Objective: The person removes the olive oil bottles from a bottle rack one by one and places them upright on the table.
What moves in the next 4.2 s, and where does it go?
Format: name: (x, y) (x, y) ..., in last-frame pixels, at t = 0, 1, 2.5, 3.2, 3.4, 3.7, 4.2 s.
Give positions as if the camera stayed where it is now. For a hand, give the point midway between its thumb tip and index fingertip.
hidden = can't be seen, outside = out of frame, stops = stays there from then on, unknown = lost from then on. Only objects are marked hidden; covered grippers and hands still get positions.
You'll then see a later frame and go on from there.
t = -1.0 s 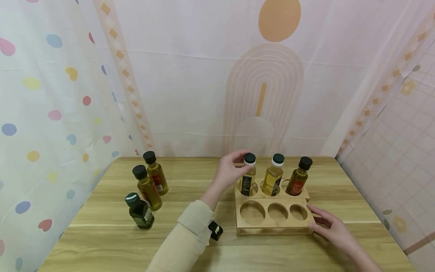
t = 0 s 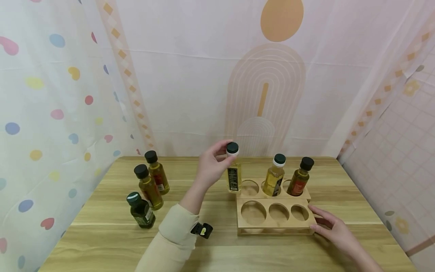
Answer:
pale olive oil bottle with green cap and white collar: (234, 171) (187, 173) (178, 173) stops
left hand: (224, 149) (176, 152) (167, 152) (164, 151) (164, 150) (164, 147) (178, 152)

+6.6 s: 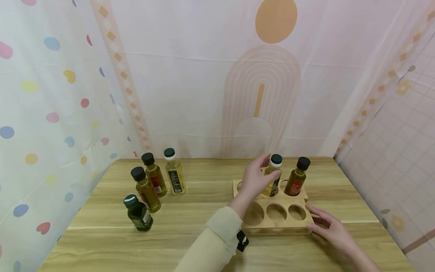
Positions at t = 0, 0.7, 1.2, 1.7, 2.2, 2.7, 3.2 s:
pale olive oil bottle with green cap and white collar: (272, 178) (272, 178) (274, 178) (273, 174) (258, 176) (237, 174) (216, 176)
left hand: (265, 162) (267, 159) (269, 159) (268, 154) (252, 155) (229, 153) (206, 156)

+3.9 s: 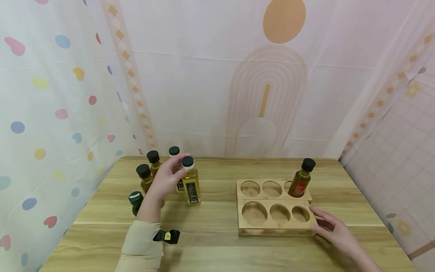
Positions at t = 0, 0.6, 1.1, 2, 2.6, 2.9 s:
pale olive oil bottle with green cap and white collar: (192, 184) (180, 185) (176, 185) stops
left hand: (181, 162) (169, 163) (165, 164) (164, 163) (167, 156) (175, 153)

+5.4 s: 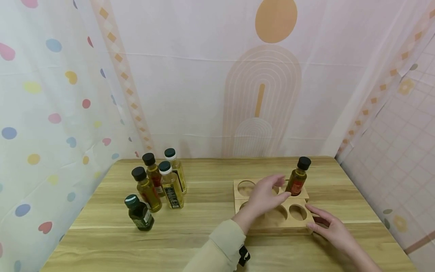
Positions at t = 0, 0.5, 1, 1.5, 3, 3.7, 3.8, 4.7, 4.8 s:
olive oil bottle with black cap and red label: (297, 178) (297, 178) (297, 178) (297, 178) (293, 175) (283, 178) (280, 178) (242, 177) (238, 177)
left hand: (277, 183) (286, 175) (289, 169) (290, 166) (287, 158) (277, 159) (273, 159) (233, 158) (228, 159)

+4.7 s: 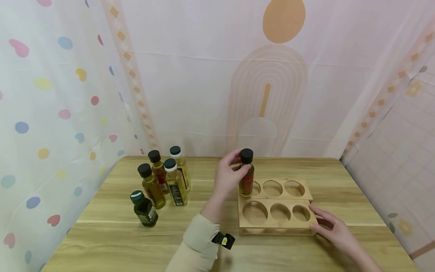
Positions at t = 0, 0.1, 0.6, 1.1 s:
olive oil bottle with black cap and red label: (246, 176) (242, 176) (222, 181) (202, 192)
left hand: (238, 157) (233, 157) (212, 164) (192, 174)

